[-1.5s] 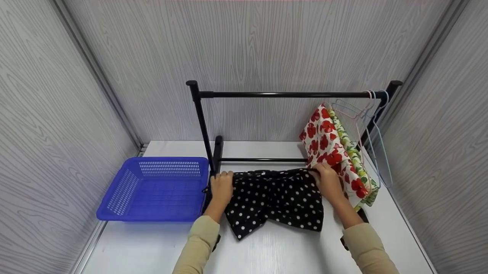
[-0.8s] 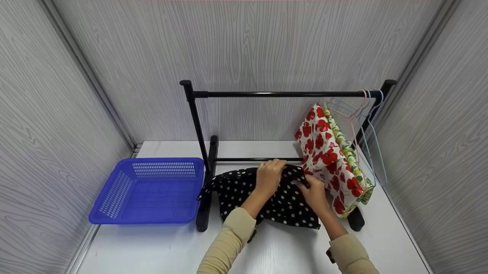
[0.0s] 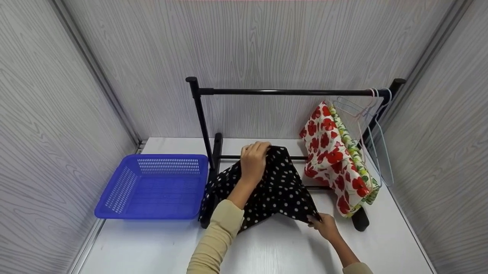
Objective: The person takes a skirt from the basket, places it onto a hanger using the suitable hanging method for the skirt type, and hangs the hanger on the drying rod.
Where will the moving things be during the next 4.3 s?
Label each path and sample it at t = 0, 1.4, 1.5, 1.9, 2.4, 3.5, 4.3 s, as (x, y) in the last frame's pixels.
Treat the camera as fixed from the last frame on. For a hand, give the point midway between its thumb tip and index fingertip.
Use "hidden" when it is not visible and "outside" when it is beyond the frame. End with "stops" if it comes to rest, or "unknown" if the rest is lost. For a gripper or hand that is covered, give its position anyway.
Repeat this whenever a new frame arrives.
black polka-dot skirt: (271, 190) (272, 196) (272, 195) (271, 189) (267, 185) (270, 201) (269, 203)
left hand: (266, 142) (214, 169) (210, 165) (208, 150) (198, 135) (229, 149) (223, 209)
right hand: (304, 214) (307, 164) (310, 164) (323, 165) (335, 163) (320, 171) (313, 202)

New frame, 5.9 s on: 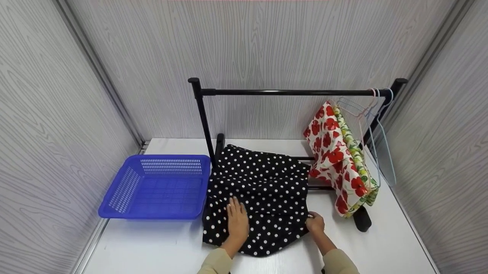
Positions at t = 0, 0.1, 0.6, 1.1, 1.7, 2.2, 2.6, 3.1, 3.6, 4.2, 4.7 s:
left hand: (241, 205) (258, 213) (284, 215) (275, 208) (272, 208) (274, 208) (275, 209) (276, 210) stops
right hand: (304, 212) (303, 208) (292, 198) (292, 196) (330, 184) (363, 178) (389, 168) (385, 164) (380, 164) (383, 154) (386, 156)

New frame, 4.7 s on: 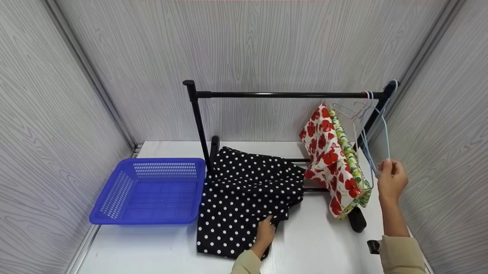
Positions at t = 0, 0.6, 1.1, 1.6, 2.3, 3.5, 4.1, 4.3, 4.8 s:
light blue wire hanger: (377, 128) (380, 129) (373, 134) (361, 155) (335, 158) (324, 172) (309, 176) (295, 175) (287, 176)
left hand: (269, 215) (269, 215) (269, 215) (270, 214) (268, 209) (258, 190) (260, 192) (264, 193) (270, 197)
right hand: (381, 157) (381, 162) (360, 174) (340, 201) (329, 208) (327, 206) (306, 206) (293, 205) (283, 204)

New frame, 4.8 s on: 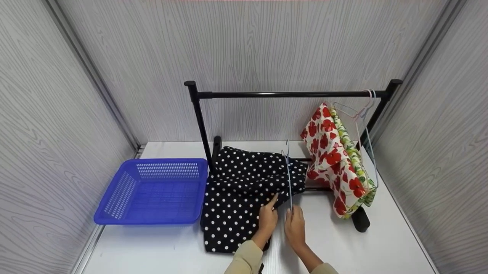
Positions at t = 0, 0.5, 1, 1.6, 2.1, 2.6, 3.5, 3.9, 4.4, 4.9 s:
black polka-dot skirt: (246, 194) (248, 195) (251, 197) (254, 198) (252, 197) (253, 197) (257, 198) (262, 198) (267, 195) (270, 196)
light blue wire hanger: (289, 175) (287, 177) (289, 181) (275, 179) (276, 177) (266, 179) (255, 181) (251, 181) (248, 181) (255, 179)
left hand: (272, 197) (280, 201) (284, 209) (282, 201) (278, 200) (269, 198) (257, 199) (253, 198) (248, 199) (255, 199)
right hand: (286, 204) (283, 207) (285, 209) (297, 208) (297, 203) (298, 200) (304, 200) (309, 203) (315, 203) (315, 202)

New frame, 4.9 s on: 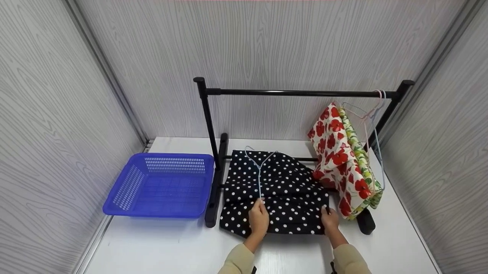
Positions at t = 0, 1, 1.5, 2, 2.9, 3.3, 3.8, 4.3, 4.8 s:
black polka-dot skirt: (274, 194) (278, 194) (279, 195) (278, 195) (278, 192) (282, 195) (284, 197) (283, 209) (282, 210)
light blue wire hanger: (261, 177) (287, 180) (291, 178) (294, 175) (303, 153) (300, 150) (303, 150) (291, 159) (285, 162)
left hand: (260, 196) (283, 202) (249, 213) (237, 210) (268, 211) (267, 185) (248, 164) (229, 149) (226, 150)
right hand: (320, 202) (279, 214) (286, 213) (292, 204) (318, 191) (326, 189) (338, 188) (339, 191) (335, 194)

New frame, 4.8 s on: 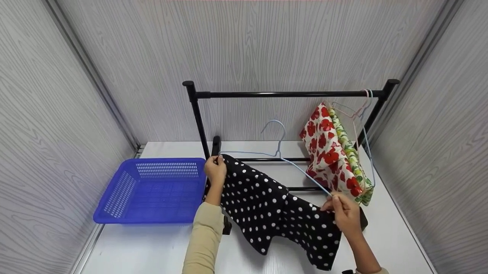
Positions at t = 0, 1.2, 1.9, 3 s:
black polka-dot skirt: (275, 211) (287, 194) (298, 172) (307, 156)
light blue wire hanger: (278, 163) (303, 146) (320, 127) (333, 118)
left hand: (218, 153) (220, 187) (216, 207) (207, 211)
right hand: (326, 194) (343, 189) (344, 174) (342, 157)

